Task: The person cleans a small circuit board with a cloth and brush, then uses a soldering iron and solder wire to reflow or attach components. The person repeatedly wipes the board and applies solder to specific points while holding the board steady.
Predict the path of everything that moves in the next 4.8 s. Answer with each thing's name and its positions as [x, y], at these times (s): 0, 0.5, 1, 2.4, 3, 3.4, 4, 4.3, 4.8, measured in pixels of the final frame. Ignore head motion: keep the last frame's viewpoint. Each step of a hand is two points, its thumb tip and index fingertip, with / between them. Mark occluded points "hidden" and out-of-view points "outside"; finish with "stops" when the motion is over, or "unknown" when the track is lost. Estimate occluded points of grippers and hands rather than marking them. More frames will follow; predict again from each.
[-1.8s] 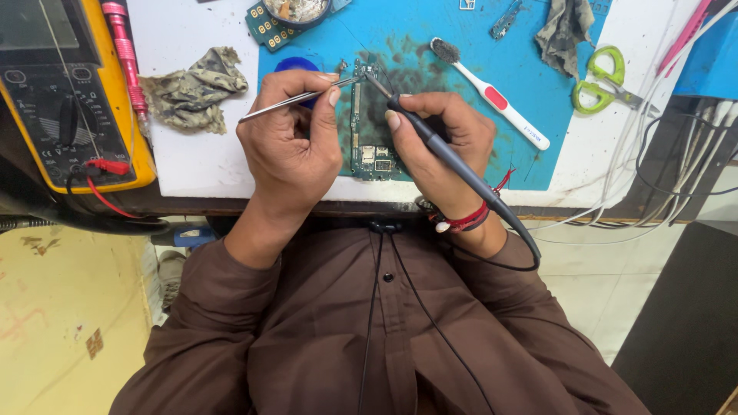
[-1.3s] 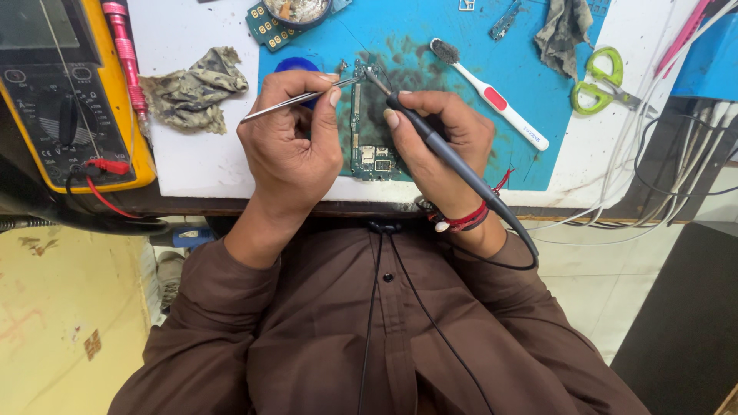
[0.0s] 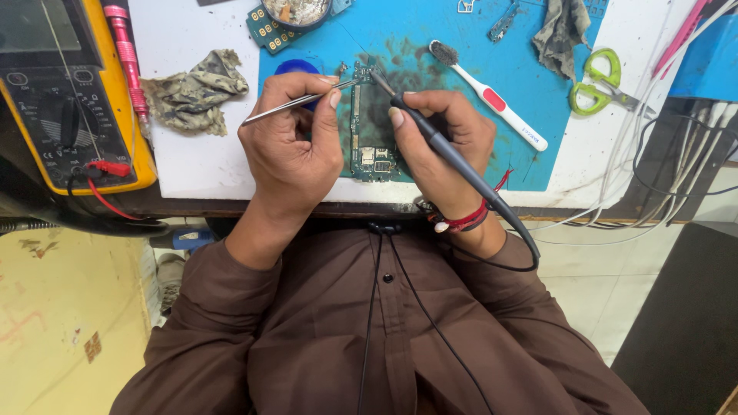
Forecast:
grey soldering iron: [450, 153] [450, 155] [450, 153] [504, 178] [488, 185] [488, 188] [479, 189] stops
metal tweezers: [297, 101] [299, 101] [289, 95] [219, 70] stops
small green circuit board: [357, 124] [357, 124] [357, 124] [365, 119] [369, 107] [367, 100] [361, 105] stops
left hand: [333, 90]/[323, 86] [332, 90]/[322, 89] [323, 87]/[311, 75] [333, 111]/[358, 102] [329, 107]/[356, 102] [334, 105]/[357, 102] [366, 144]/[367, 127] stops
right hand: [397, 112]/[410, 99] [398, 111]/[410, 99] [400, 111]/[410, 97] [469, 137]/[481, 122] [451, 146]/[463, 135] [444, 152]/[457, 143] [430, 155]/[442, 150] stops

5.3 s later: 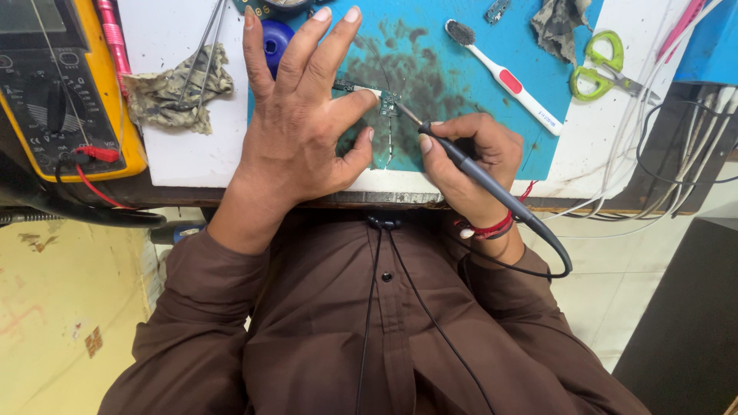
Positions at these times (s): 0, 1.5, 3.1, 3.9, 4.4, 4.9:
small green circuit board: [354, 88] [354, 87] [355, 86] [354, 86] [355, 87] [371, 90]
right hand: [427, 137]/[438, 132] [426, 137]/[435, 131] [424, 138]/[433, 130] [425, 139]/[434, 132] [428, 139]/[439, 132] [448, 122]/[463, 119]

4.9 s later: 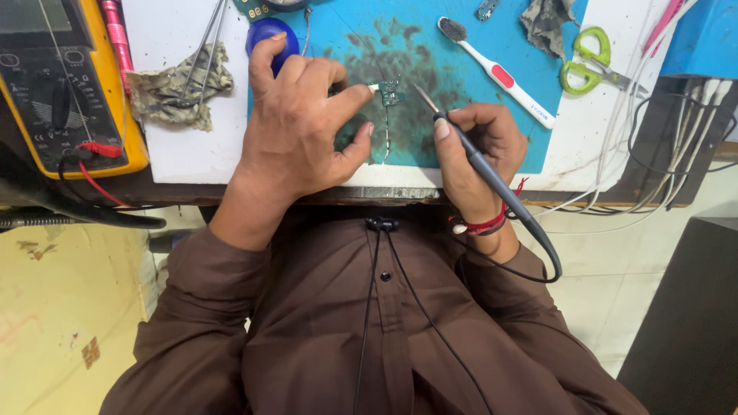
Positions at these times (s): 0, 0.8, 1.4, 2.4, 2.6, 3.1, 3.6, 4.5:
grey soldering iron: [482, 166] [463, 161] [456, 160] [455, 159] stops
left hand: [361, 127]/[360, 101] [368, 134]/[363, 95] [375, 140]/[369, 97] stops
right hand: [442, 118]/[456, 114] [421, 122]/[436, 116] [414, 121]/[431, 117] stops

